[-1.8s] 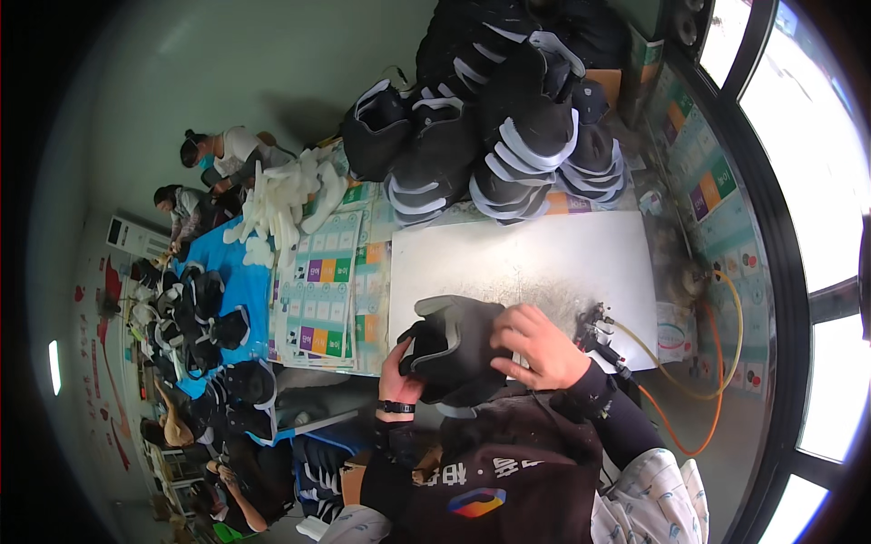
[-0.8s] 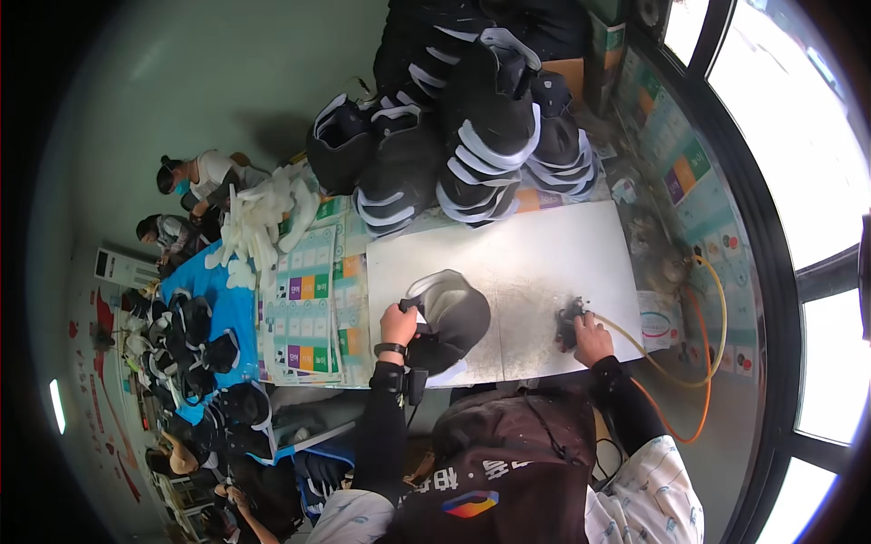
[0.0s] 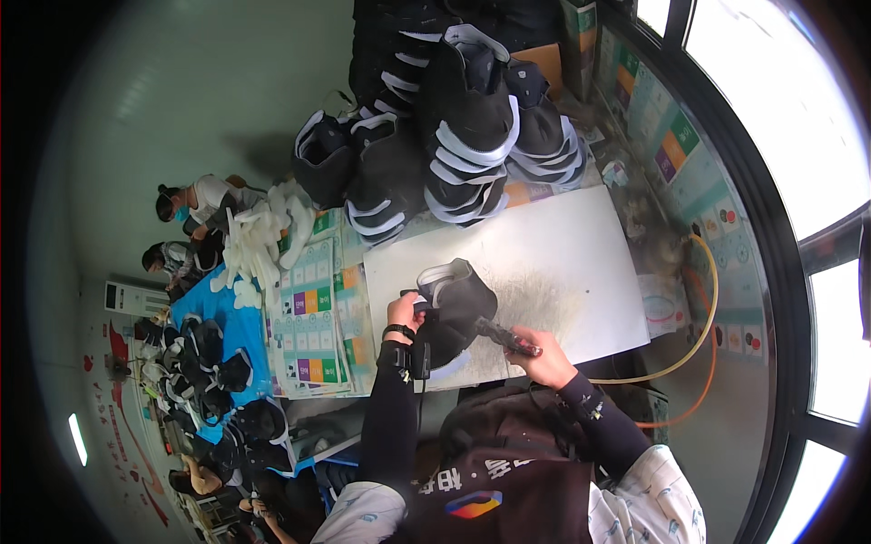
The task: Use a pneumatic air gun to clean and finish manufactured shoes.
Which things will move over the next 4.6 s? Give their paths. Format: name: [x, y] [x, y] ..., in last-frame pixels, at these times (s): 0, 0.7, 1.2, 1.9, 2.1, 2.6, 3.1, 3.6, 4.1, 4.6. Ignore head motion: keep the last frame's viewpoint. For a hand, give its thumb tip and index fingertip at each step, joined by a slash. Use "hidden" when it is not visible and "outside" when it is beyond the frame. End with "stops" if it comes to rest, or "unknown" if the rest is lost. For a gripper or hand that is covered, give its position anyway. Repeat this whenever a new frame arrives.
black shoe upper with gray trim: [453, 310] [455, 313] [442, 306] [438, 305] [436, 306] [440, 296] [441, 301] [441, 302] [442, 304] [409, 330]
pneumatic air gun: [504, 337] [538, 334] [546, 338] [533, 347] [538, 340] [534, 355] [528, 349] [524, 350] [531, 352] [592, 278]
left hand: [414, 288]/[417, 294] [415, 289]/[417, 296] [412, 284]/[413, 282] [409, 282]/[412, 278] [408, 283]/[411, 279] [419, 285]/[420, 275] [418, 291]/[423, 282] [416, 298]/[421, 289] [408, 295]/[411, 286] [351, 360]/[346, 360]
right hand: [512, 347]/[517, 341] [543, 350]/[542, 344] [551, 355]/[549, 345] [544, 355]/[546, 350] [549, 352]/[548, 347] [551, 365]/[542, 351] [542, 362]/[536, 350] [540, 359]/[536, 350] [547, 357]/[540, 349] [589, 298]/[590, 276]

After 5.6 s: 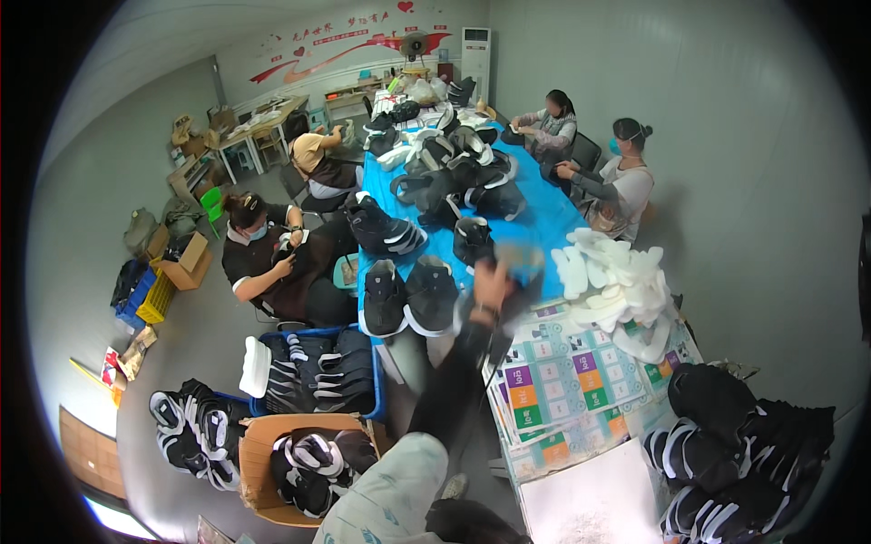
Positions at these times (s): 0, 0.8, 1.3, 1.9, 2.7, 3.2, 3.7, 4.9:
black shoe upper with gray trim: [517, 279] [489, 250] stops
black shoe upper with gray trim: hidden hidden hidden [315, 488] [308, 483] [312, 485] [368, 490] outside
left hand: [509, 270]/[500, 260] [447, 504]/[444, 493] [417, 512]/[415, 505] [376, 503]/[375, 509] [340, 499]/[318, 495] [316, 472]/[312, 476] [343, 478]/[362, 467] [495, 531]/[517, 516]
right hand: outside [593, 538]/[601, 524] outside/[578, 535] [528, 535]/[532, 530] outside [482, 533]/[491, 534] [450, 515]/[452, 502] [554, 535]/[552, 521]

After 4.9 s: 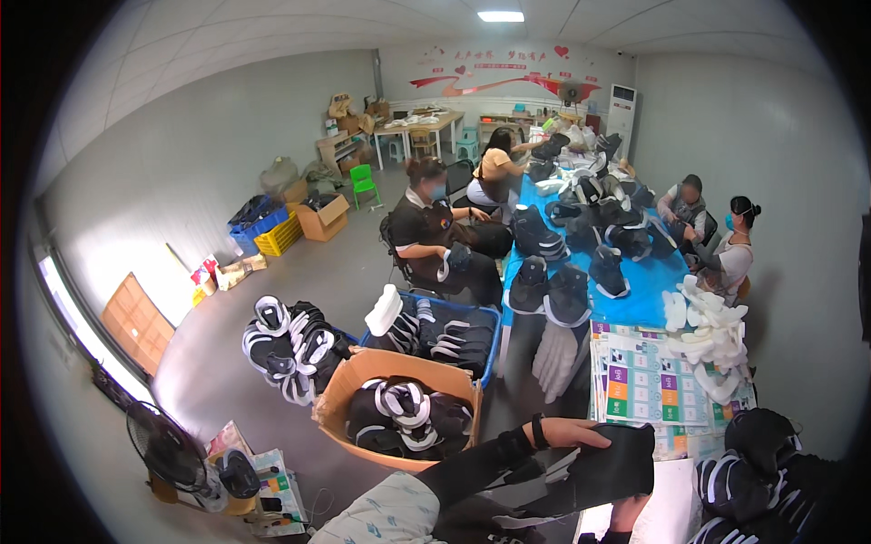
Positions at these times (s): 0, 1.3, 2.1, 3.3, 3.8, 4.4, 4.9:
black shoe upper with gray trim: [578, 473] [608, 464] [610, 491] [603, 494] [621, 504] [657, 524] [649, 542]
left hand: [596, 442]/[611, 441] [508, 311]/[477, 274] [626, 464]/[625, 460] [630, 449]/[627, 457] [655, 461]/[654, 466] [649, 513]/[660, 499] [643, 524]/[661, 511]
right hand: [629, 475]/[628, 466] [650, 475]/[669, 464] [628, 494]/[638, 493] [642, 506]/[635, 507] [655, 519]/[655, 522] outside outside

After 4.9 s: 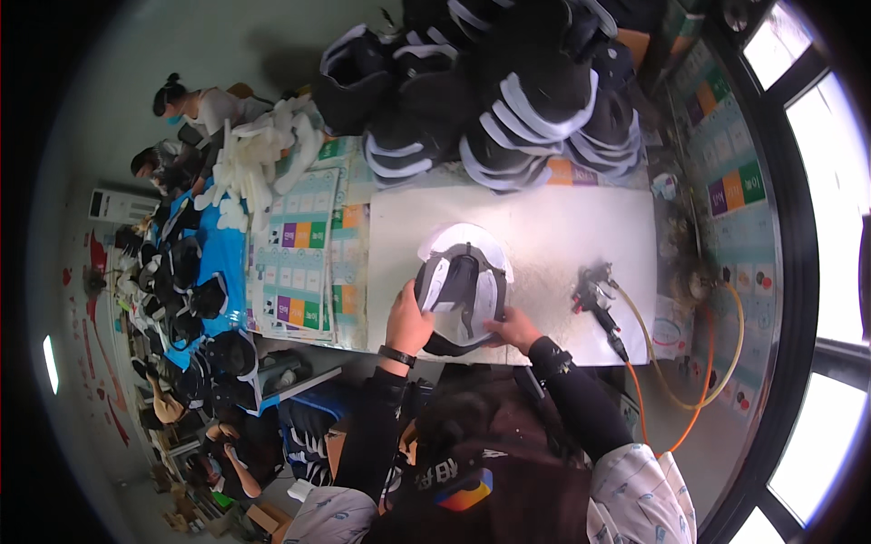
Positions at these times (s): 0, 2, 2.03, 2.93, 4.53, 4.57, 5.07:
pneumatic air gun: [596, 299] [520, 333] [521, 334] [523, 341] [509, 324] [512, 322] [537, 329]
left hand: [432, 301]/[416, 273] [460, 273]/[449, 269] [460, 273]/[449, 269] [460, 277]/[450, 278] [486, 265]/[462, 257] [488, 263]/[464, 253] [449, 276]/[438, 265]
right hand: [484, 317]/[487, 316] [531, 337]/[527, 324] [530, 340]/[525, 326] [535, 351]/[530, 337] [517, 331]/[515, 317] [516, 333]/[516, 318] [541, 343]/[536, 331]

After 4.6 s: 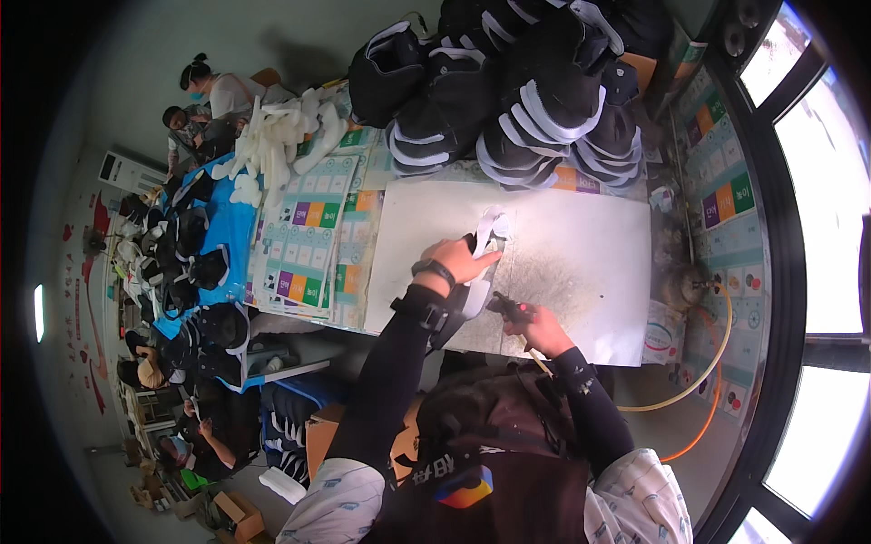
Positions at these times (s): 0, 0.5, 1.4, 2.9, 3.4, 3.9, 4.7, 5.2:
black shoe upper with gray trim: [472, 276] [471, 254] [492, 271] [464, 275] [470, 275] [455, 290] [459, 288] [456, 295]
pneumatic air gun: [512, 309] [535, 311] [519, 309] [512, 293] [496, 261] [489, 267] [498, 310] [506, 308]
left hand: [494, 247]/[471, 239] [458, 249]/[449, 239] [486, 268]/[475, 257] [448, 295]/[430, 258] [449, 236]/[455, 235] [441, 249]/[430, 251] [443, 247]/[436, 249] [438, 257]/[429, 258]
right hand: [515, 320]/[515, 307] [539, 327]/[535, 315] [526, 318]/[521, 310] [514, 307]/[517, 296] [478, 281]/[504, 259] [485, 283]/[495, 265] [505, 319]/[509, 309] [510, 320]/[514, 311]

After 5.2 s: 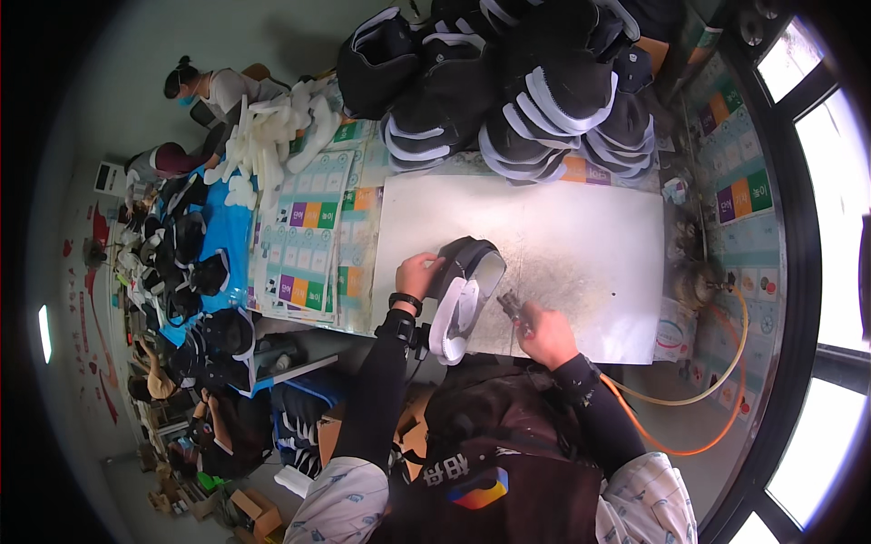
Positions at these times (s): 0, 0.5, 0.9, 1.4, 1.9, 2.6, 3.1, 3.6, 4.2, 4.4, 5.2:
black shoe upper with gray trim: [463, 295] [445, 301] [442, 306] [446, 303] [446, 306] [450, 307] [458, 311] [380, 253] [418, 280] [437, 255] [455, 263]
pneumatic air gun: [516, 311] [507, 309] [493, 325] [501, 325] [500, 339] [508, 331] [559, 313] [597, 317] [625, 314] [597, 321] [534, 329]
left hand: [442, 256]/[433, 258] [422, 269]/[418, 267] [414, 276]/[409, 273] [418, 274]/[412, 272] [417, 276]/[413, 276] [419, 277]/[415, 277] [424, 303]/[419, 315] [421, 274]/[418, 268] [451, 264]/[452, 261] [481, 267]/[481, 264] [504, 254]/[492, 248]
right hand: [521, 324]/[524, 314] [512, 324]/[511, 312] [506, 329]/[505, 318] [506, 339]/[507, 327] [509, 346]/[509, 334] [510, 346]/[509, 333] [553, 327]/[558, 313] [595, 326]/[599, 314] [621, 326]/[624, 312] [599, 336]/[599, 317] [538, 342]/[537, 328]

